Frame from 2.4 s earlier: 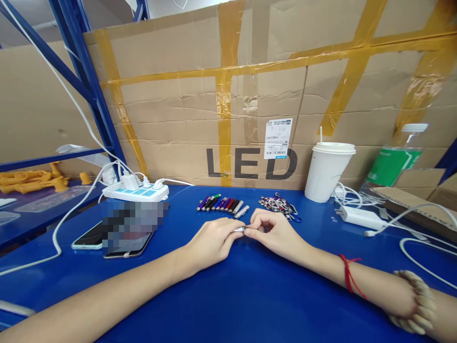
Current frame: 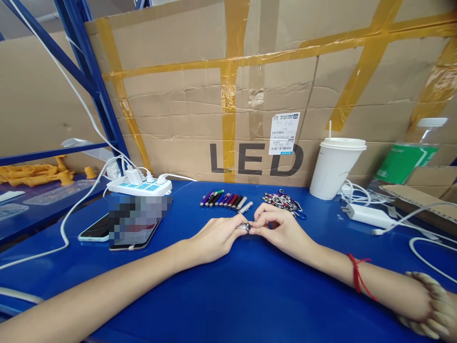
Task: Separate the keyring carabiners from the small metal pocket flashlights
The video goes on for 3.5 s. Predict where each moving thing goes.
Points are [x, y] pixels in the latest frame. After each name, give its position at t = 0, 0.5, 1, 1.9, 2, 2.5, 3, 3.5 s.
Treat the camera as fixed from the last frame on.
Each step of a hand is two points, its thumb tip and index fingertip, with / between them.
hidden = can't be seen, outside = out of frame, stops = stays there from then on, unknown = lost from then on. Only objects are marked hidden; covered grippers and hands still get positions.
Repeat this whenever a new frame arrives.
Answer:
silver pocket flashlight: [242, 227] [241, 226] [237, 216] [241, 221] [241, 221] [242, 221] stops
metal keyring carabiner: [249, 227] [249, 226] [261, 198] hidden hidden hidden hidden hidden
left hand: [245, 228]/[248, 230] [246, 227]/[245, 229] [244, 217]/[244, 216] [249, 222]/[250, 220] [249, 222]/[250, 219] [249, 222]/[251, 220] stops
right hand: [248, 228]/[256, 235] [246, 225]/[257, 231] [261, 197]/[263, 201] [273, 210]/[279, 209] [272, 212]/[278, 212] [271, 210]/[278, 213] [264, 221]/[264, 218] [244, 240]/[250, 235]

